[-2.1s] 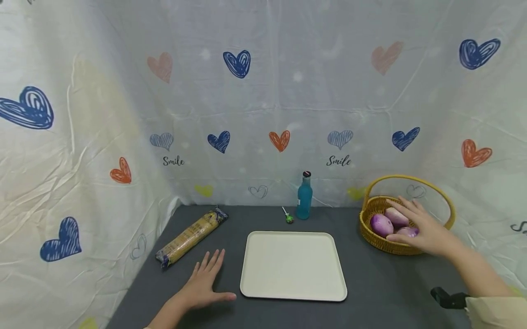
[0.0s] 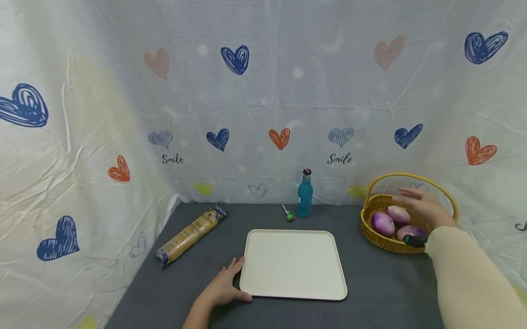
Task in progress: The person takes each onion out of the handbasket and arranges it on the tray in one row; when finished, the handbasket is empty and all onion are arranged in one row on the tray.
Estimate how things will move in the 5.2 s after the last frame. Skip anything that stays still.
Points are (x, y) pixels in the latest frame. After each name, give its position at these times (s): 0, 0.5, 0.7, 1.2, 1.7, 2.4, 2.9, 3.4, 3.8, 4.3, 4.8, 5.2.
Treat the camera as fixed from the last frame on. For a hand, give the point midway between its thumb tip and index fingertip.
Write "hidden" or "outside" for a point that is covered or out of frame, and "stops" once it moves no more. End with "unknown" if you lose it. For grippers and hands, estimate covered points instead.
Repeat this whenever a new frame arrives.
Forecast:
pale pink and cream onion: (399, 215) (399, 215) (397, 214) (396, 211) (397, 200) (394, 204) (390, 206) (383, 208) (375, 209) (362, 216) (347, 220) (334, 224)
right hand: (394, 194) (389, 206) (389, 209) (388, 209) (390, 198) (387, 202) (384, 205) (378, 204) (370, 207) (358, 216) (342, 221) (330, 225)

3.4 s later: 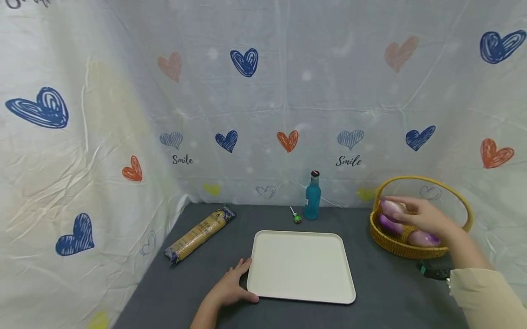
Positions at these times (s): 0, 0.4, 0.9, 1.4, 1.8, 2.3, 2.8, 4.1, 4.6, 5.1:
pale pink and cream onion: (394, 210) (385, 212) (373, 217) (356, 222) (343, 225) (324, 228) (308, 234) (268, 249) (266, 253) (266, 253)
right hand: (388, 207) (380, 209) (367, 218) (351, 223) (338, 227) (319, 231) (302, 236) (262, 249) (259, 255) (260, 256)

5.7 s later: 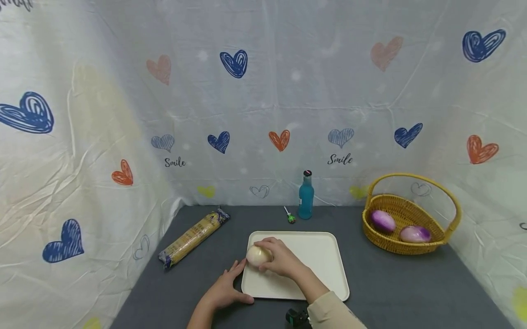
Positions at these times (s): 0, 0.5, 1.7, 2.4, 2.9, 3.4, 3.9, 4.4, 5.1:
right hand: (254, 257) (254, 257) (291, 230) (326, 213) (354, 202) (373, 200) (378, 202) (376, 209) (376, 217)

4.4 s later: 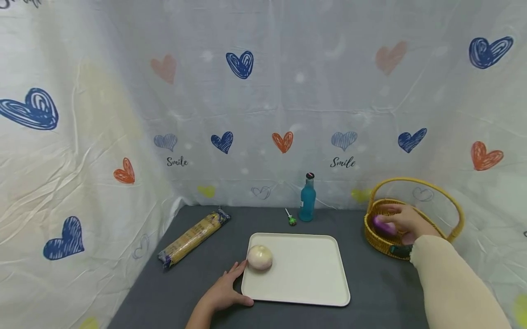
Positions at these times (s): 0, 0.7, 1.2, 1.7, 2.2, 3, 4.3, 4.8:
bright purple onion: (385, 225) (386, 228) (387, 218) (378, 218) (362, 221) (341, 225) (304, 249) (294, 257)
right hand: (378, 213) (378, 221) (378, 214) (370, 214) (356, 218) (337, 223) (297, 248) (286, 256)

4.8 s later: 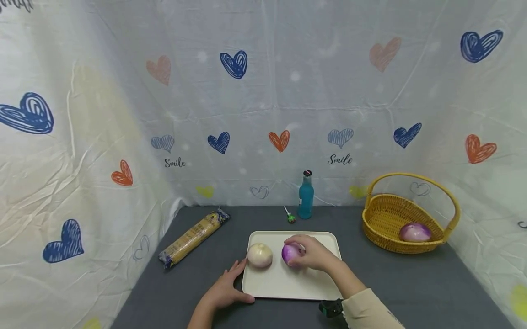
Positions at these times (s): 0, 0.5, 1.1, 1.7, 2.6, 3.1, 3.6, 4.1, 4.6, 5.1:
purple and white onion: (415, 232) (415, 232) (415, 232) (415, 232) (415, 232) (415, 232) (415, 232) (421, 234) (414, 227) (398, 218)
right hand: (284, 253) (283, 255) (286, 250) (313, 225) (366, 201) (383, 201) (395, 222) (412, 232) (402, 223) (390, 217)

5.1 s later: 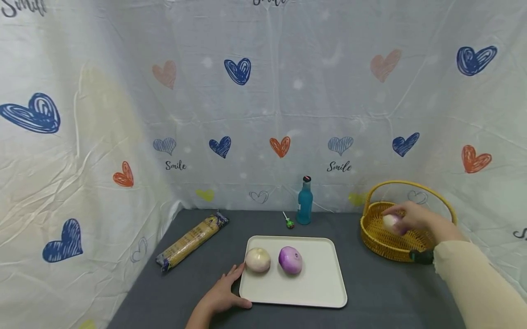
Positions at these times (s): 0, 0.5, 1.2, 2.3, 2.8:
purple and white onion: (395, 224) (382, 221) (351, 230) (322, 257) (319, 257)
right hand: (388, 223) (374, 220) (344, 230) (314, 257) (313, 259)

